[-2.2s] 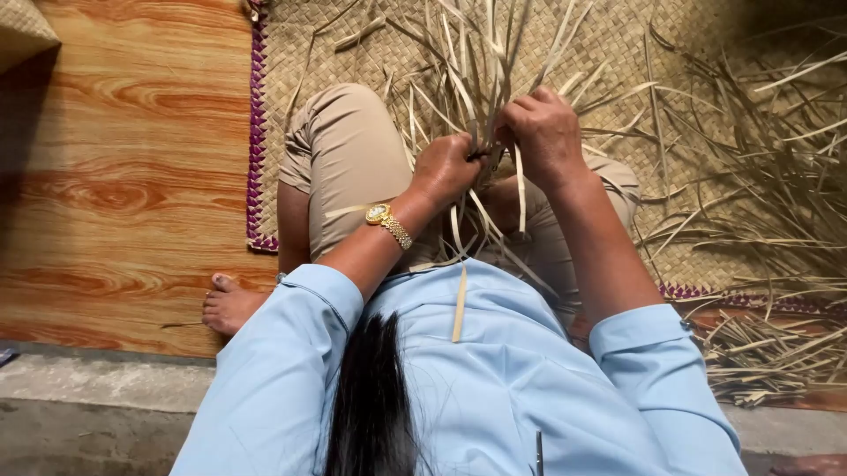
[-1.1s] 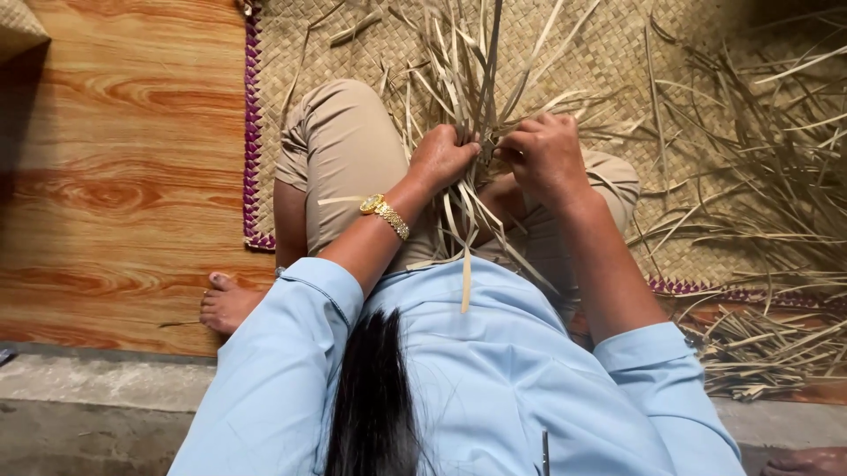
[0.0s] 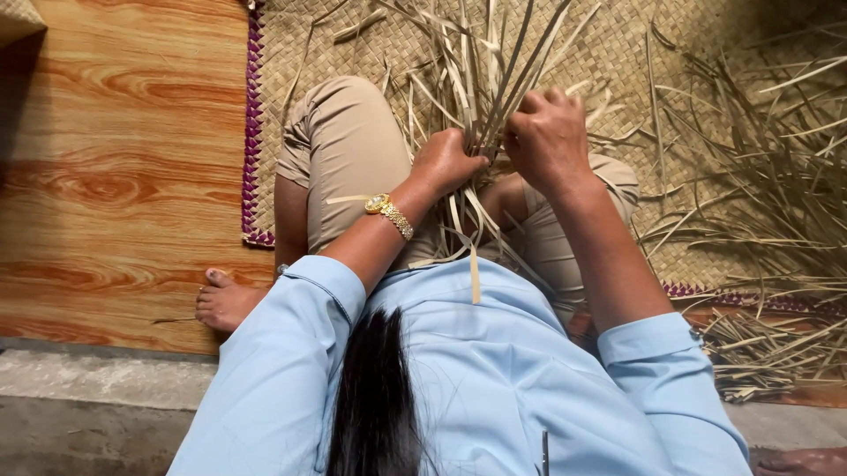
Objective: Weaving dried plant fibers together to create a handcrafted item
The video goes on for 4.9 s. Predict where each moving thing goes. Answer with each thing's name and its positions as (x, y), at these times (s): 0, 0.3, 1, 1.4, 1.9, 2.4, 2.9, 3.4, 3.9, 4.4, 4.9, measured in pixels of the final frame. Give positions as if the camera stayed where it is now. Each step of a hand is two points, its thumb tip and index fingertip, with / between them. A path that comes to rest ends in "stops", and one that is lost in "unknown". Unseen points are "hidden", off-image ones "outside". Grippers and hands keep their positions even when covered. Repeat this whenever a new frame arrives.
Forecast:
partly woven bundle of dried leaf strips: (486, 149) (484, 149) (487, 147) (487, 156) (478, 153) (473, 156) (474, 158) (472, 157) (471, 162) (479, 164) (481, 152)
left hand: (479, 165)/(468, 158) (475, 171)/(472, 167) (492, 153)/(474, 161) (489, 177)/(476, 170) (455, 176)/(453, 173) (449, 182)/(444, 170) (447, 166)/(452, 175) (439, 172)/(451, 175) (461, 180)/(458, 180) (469, 182)/(460, 185) (461, 172)/(463, 170)
right hand: (509, 120)/(516, 134) (531, 77)/(539, 101) (499, 165)/(505, 167) (412, 228)/(405, 223) (412, 252)/(394, 238) (407, 260)/(393, 249) (418, 261)/(386, 248) (442, 233)/(434, 222) (483, 166)/(484, 172) (489, 168)/(489, 174) (522, 156)/(513, 161)

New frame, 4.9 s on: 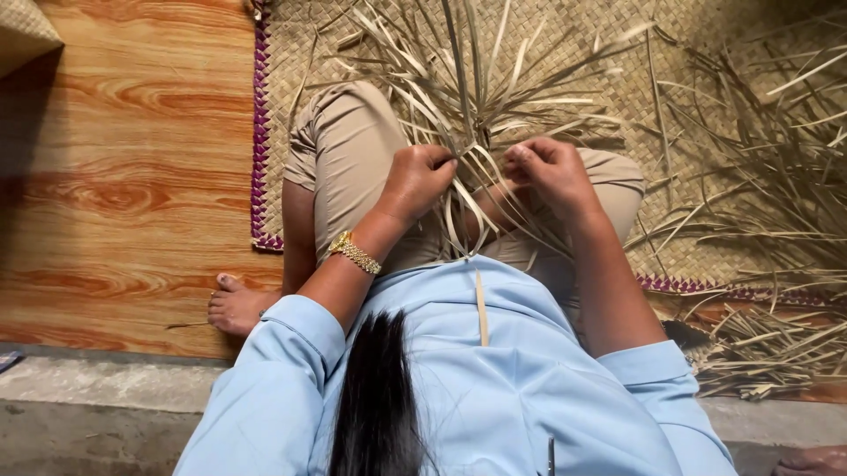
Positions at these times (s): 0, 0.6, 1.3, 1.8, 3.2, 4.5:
left hand: (456, 166)/(458, 163) (435, 165)/(440, 163) (458, 177)/(458, 174) (464, 183)/(461, 180) (473, 175)/(466, 173) (467, 173)/(464, 171)
right hand: (518, 147)/(509, 152) (481, 192)/(478, 195) (492, 170)/(496, 159) (477, 162)/(482, 154) (483, 160)/(475, 146) (472, 172)/(473, 169)

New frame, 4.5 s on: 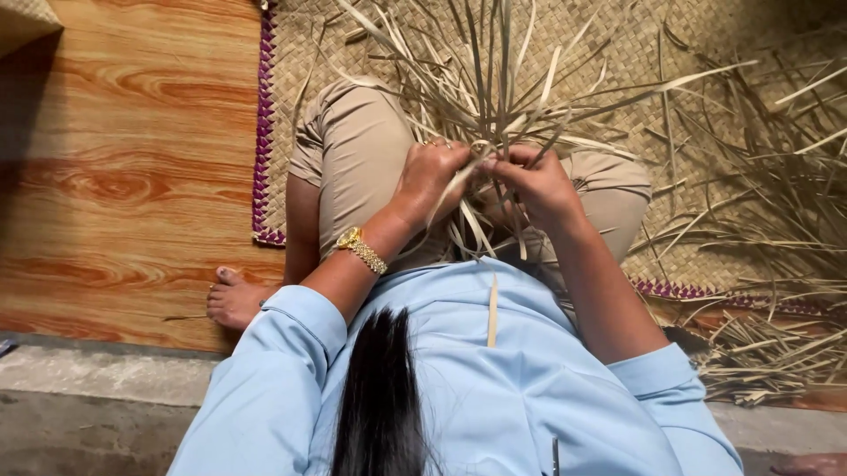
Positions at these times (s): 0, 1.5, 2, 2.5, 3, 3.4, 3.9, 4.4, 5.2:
left hand: (476, 171)/(473, 169) (475, 157)/(472, 152) (477, 167)/(469, 165) (482, 165)/(476, 162) (484, 160)/(480, 164) (485, 160)/(481, 164) (483, 161)/(472, 165) (488, 158)/(479, 160) (492, 165)/(481, 163)
right hand: (482, 170)/(483, 167) (474, 183)/(483, 180) (509, 136)/(515, 143) (508, 131)/(508, 113) (507, 149)/(510, 94) (488, 148)/(491, 133) (487, 146)/(500, 136) (506, 180)/(509, 175) (501, 151)/(509, 122)

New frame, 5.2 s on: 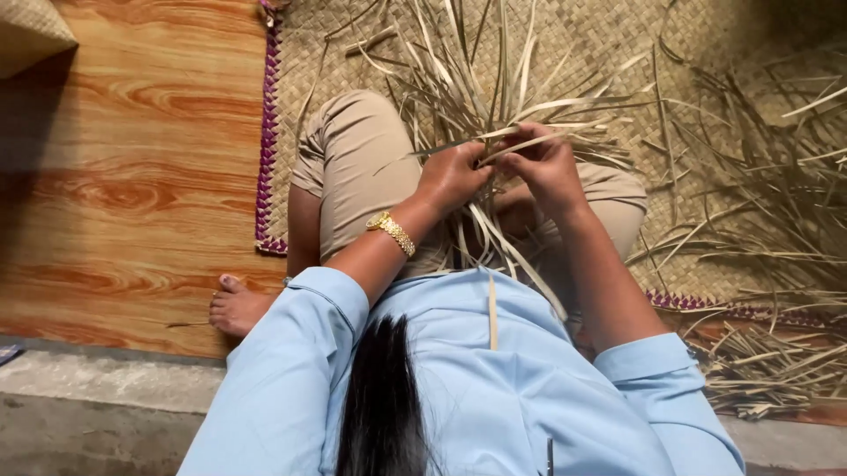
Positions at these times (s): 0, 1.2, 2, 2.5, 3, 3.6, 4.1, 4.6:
partly woven bundle of dried leaf strips: (491, 155) (474, 167) (470, 171) (481, 158) stops
left hand: (492, 172)/(481, 170) (462, 187)/(457, 188) (452, 182)/(458, 185) (475, 174)/(471, 176) (458, 163)/(456, 156) (477, 152)/(475, 150) (484, 162)/(480, 155) (474, 161)/(473, 162)
right hand: (501, 158)/(508, 130) (482, 181)/(474, 170) (478, 184)/(472, 172) (496, 158)/(496, 130) (464, 209)/(468, 192) (487, 174)/(495, 157) (494, 145)/(488, 141) (510, 173)/(500, 163)

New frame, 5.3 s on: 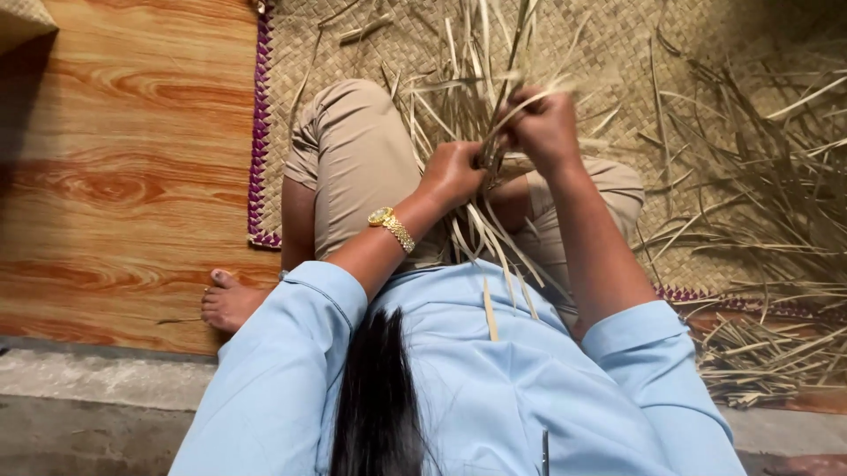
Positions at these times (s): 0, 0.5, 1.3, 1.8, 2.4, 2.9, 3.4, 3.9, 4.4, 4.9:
left hand: (482, 174)/(487, 168) (473, 123)/(469, 155) (480, 153)/(474, 156) (486, 153)/(470, 170) (492, 161)/(486, 145) (459, 163)/(461, 161) (474, 148)/(472, 133) (484, 143)/(475, 145) stops
right hand: (503, 107)/(502, 108) (452, 233)/(451, 223) (456, 227)/(455, 216) (533, 156)/(535, 145) (495, 158)/(494, 139) (514, 161)/(519, 153) (509, 174)/(507, 165) (475, 226)/(468, 214) (482, 230)/(471, 221) (502, 196)/(498, 181)

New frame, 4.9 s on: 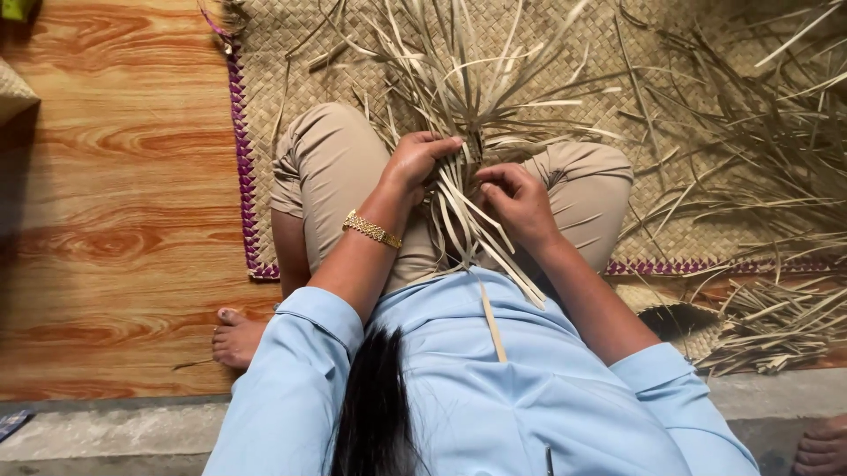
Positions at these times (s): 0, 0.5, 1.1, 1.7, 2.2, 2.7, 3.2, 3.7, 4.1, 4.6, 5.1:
left hand: (462, 139)/(452, 146) (456, 135)/(445, 143) (452, 137)/(453, 144) (454, 130)/(446, 142) (462, 152)/(453, 151) (460, 144)/(453, 144) (454, 116)/(429, 111) (544, 207)/(563, 184) (534, 202)/(548, 210) (367, 108)/(372, 136) (336, 100)/(338, 72)
right hand: (482, 192)/(475, 177) (461, 192)/(482, 169) (476, 129)/(473, 116) (477, 132)/(476, 116) (467, 197)/(464, 188) (653, 177)/(659, 165) (677, 186)/(671, 187) (544, 210)/(559, 226) (523, 224)/(551, 181) (531, 156)/(521, 150) (484, 134)/(484, 130)

